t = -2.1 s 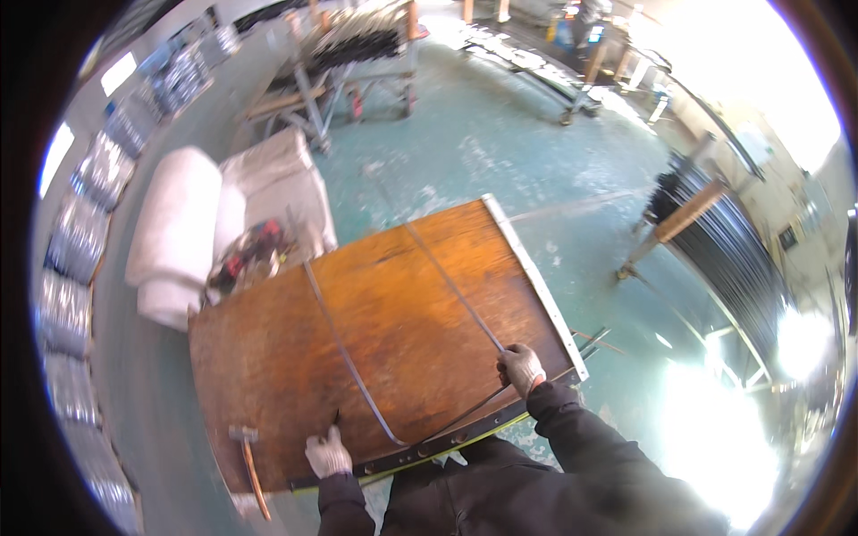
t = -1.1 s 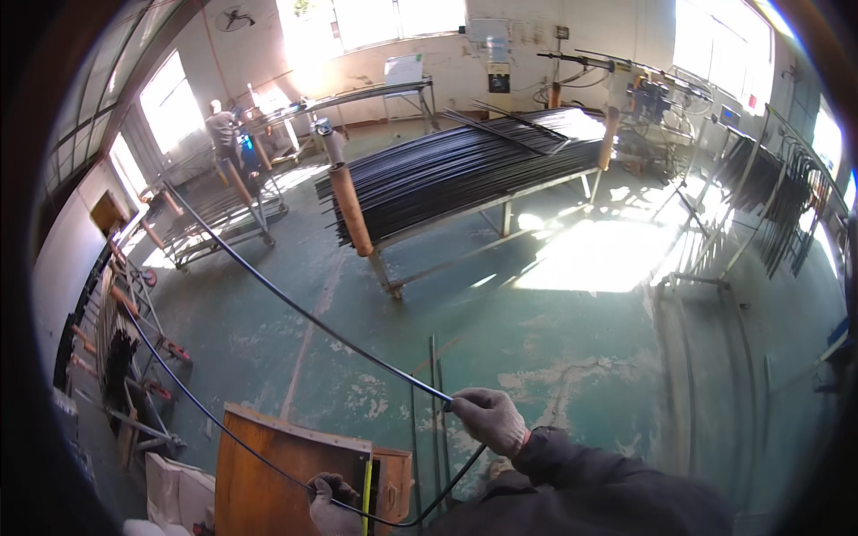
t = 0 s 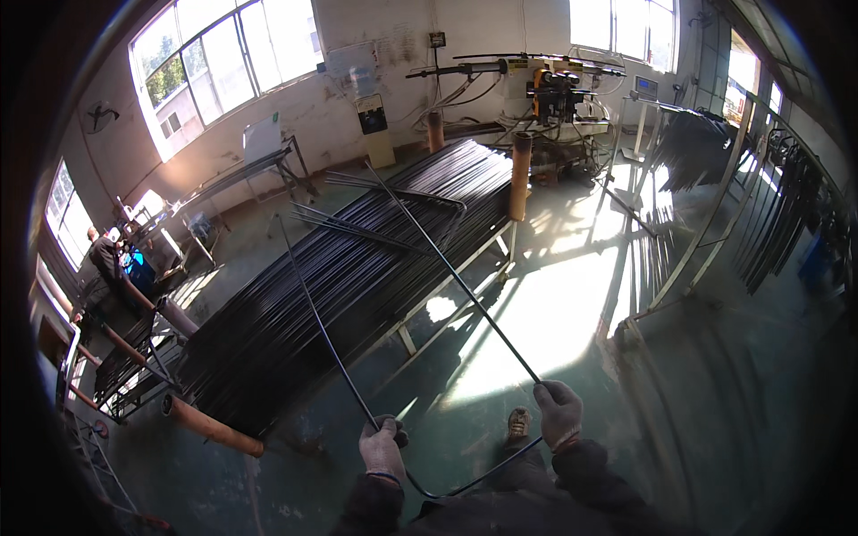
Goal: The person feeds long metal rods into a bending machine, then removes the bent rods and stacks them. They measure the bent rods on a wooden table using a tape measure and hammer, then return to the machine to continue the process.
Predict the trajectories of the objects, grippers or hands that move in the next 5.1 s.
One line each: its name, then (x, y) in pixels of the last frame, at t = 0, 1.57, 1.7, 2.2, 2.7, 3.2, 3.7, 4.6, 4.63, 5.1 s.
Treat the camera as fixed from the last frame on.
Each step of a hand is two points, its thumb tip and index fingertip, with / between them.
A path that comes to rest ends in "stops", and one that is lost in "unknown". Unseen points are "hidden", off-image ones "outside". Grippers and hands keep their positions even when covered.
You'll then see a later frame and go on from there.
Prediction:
bunch of U-shaped bent metal rods: (445, 228) (446, 236) (448, 234) (483, 217) (513, 183) (614, 169) (660, 144) (681, 122) stops
left hand: (387, 419)/(389, 419) (402, 251)/(392, 263) (405, 254)/(399, 264) (444, 249)/(442, 259) (528, 191)/(527, 206) (678, 155)/(689, 163) (712, 148)/(718, 154) (737, 160)/(742, 163) stops
right hand: (538, 388)/(536, 386) (443, 212)/(443, 207) (441, 211)/(442, 208) (454, 193)/(453, 193) (456, 187)/(449, 185) (582, 192)/(579, 191) (658, 145)/(658, 144) (675, 100)/(685, 94) (677, 101)/(684, 96) (688, 90)/(689, 91)

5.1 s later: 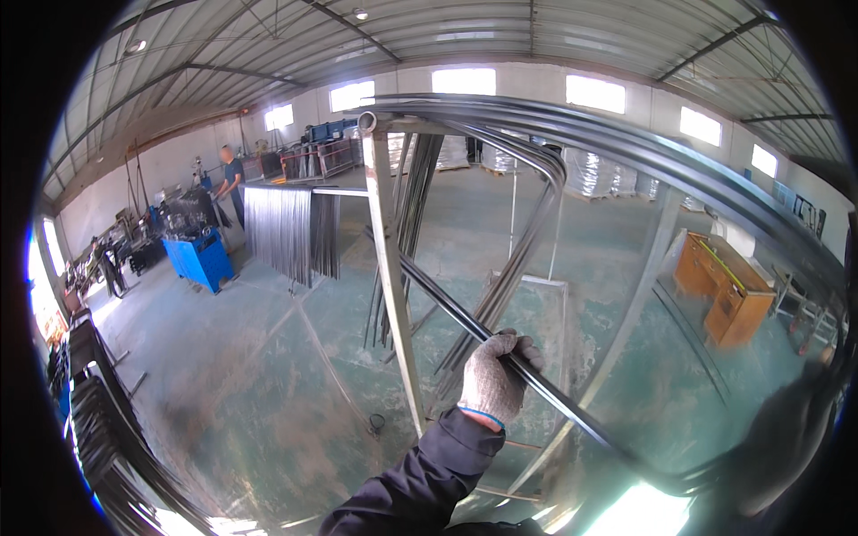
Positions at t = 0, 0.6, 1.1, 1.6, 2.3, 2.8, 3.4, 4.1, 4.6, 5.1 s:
bunch of U-shaped bent metal rods: (731, 462) (656, 165) (593, 148) (479, 164) (508, 175) (508, 175) hidden hidden hidden hidden
left hand: (509, 337)/(515, 330) (433, 270)/(406, 250) (455, 339)/(452, 332) (450, 340)/(447, 333) (411, 456)/(408, 452) outside unknown
right hand: (805, 376)/(806, 357) (552, 55)/(566, 33) (499, 128)/(498, 109) (510, 130)/(512, 117) (476, 338)/(480, 325) (481, 461)/(483, 457) outside unknown

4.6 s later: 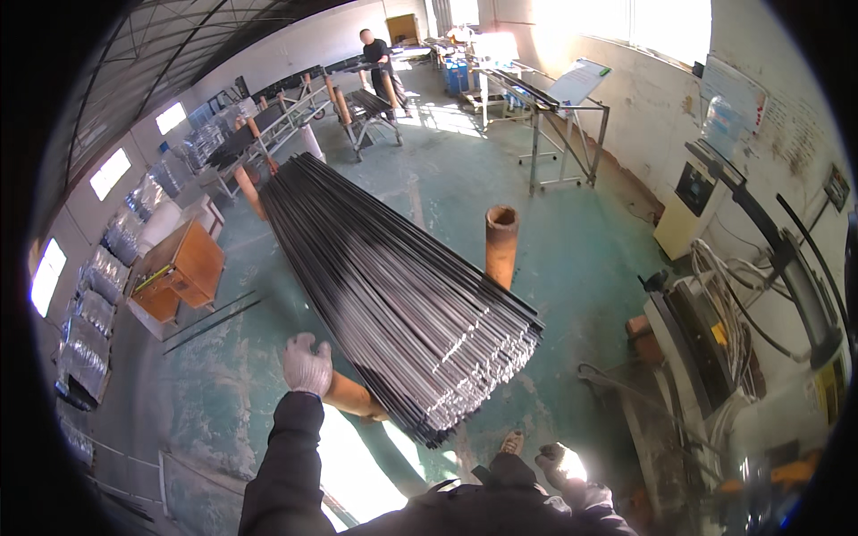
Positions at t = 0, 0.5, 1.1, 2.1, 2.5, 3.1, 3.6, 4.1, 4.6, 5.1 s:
left hand: (321, 345)/(311, 342) (322, 358)/(319, 363) stops
right hand: (540, 457)/(544, 449) (504, 292)/(505, 276) (474, 282)/(478, 261) (447, 334)/(459, 307) (447, 328)/(457, 318) (443, 324)/(455, 315) (443, 323)/(455, 315) (448, 318)/(461, 313) stops

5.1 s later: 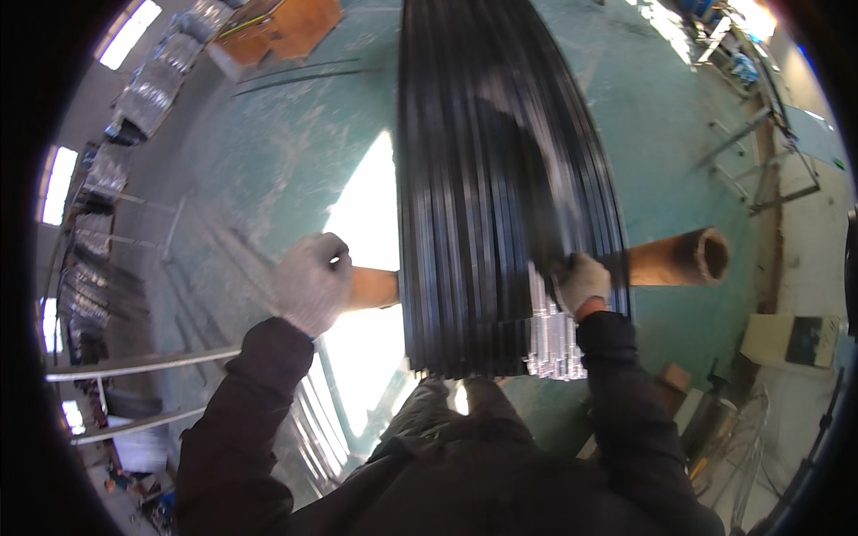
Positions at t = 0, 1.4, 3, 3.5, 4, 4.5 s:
bunch of long black metal rods: hidden (566, 207) outside outside outside outside
left hand: (342, 255)/(341, 254) (328, 254)/(327, 257) (562, 365)/(562, 381) outside outside outside
right hand: (554, 266)/(569, 268) (565, 264)/(552, 274) outside outside outside outside

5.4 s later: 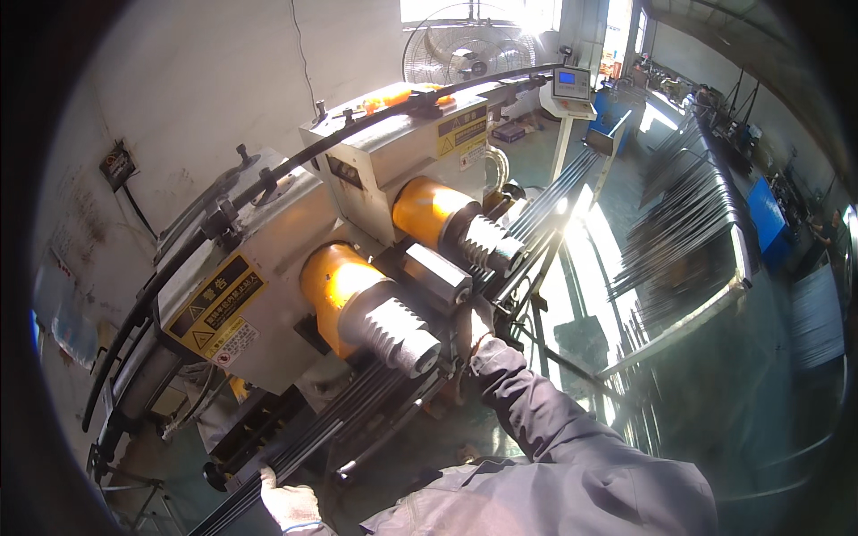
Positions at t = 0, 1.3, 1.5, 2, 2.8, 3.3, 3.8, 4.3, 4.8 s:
bunch of long black metal rods: (442, 328) (371, 383) (283, 450) (262, 470) (440, 314) (440, 314) (440, 314) (440, 314) (437, 306)
left hand: (262, 464)/(275, 461) (220, 513)/(221, 502) outside/(194, 535) outside (324, 528)/(321, 520) (363, 527)/(365, 520) (407, 526)/(402, 519) (274, 507)/(281, 493) (218, 508)/(243, 526)
right hand: (439, 299)/(448, 295) (552, 435)/(551, 426) (519, 452)/(526, 453) (520, 457)/(523, 463) (526, 414)/(534, 422) (544, 430)/(549, 437) (547, 418)/(553, 421) (562, 223)/(564, 218) (514, 204)/(529, 186)

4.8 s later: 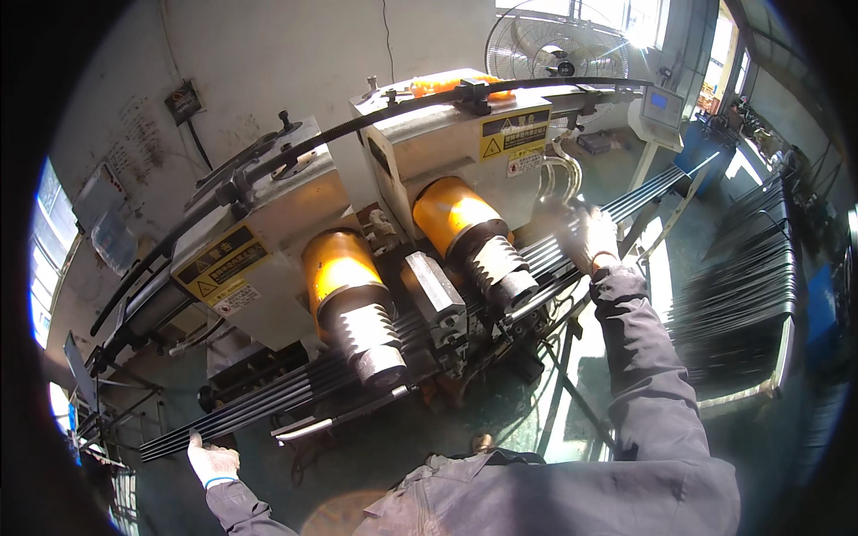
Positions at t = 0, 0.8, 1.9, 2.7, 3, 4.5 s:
bunch of long black metal rods: (429, 322) (435, 311) (430, 340) (434, 337) (434, 336) (447, 335)
left hand: (189, 431)/(204, 452) (79, 327)/(87, 318) (199, 99)/(198, 75) (203, 126)/(210, 104) (199, 115)/(207, 112) (189, 197)/(186, 179)
right hand: (560, 228)/(583, 211) (621, 119)/(644, 100) (501, 17)/(499, 12) (494, 19)/(495, 15) (499, 17)/(501, 12) (459, 302)/(455, 291)

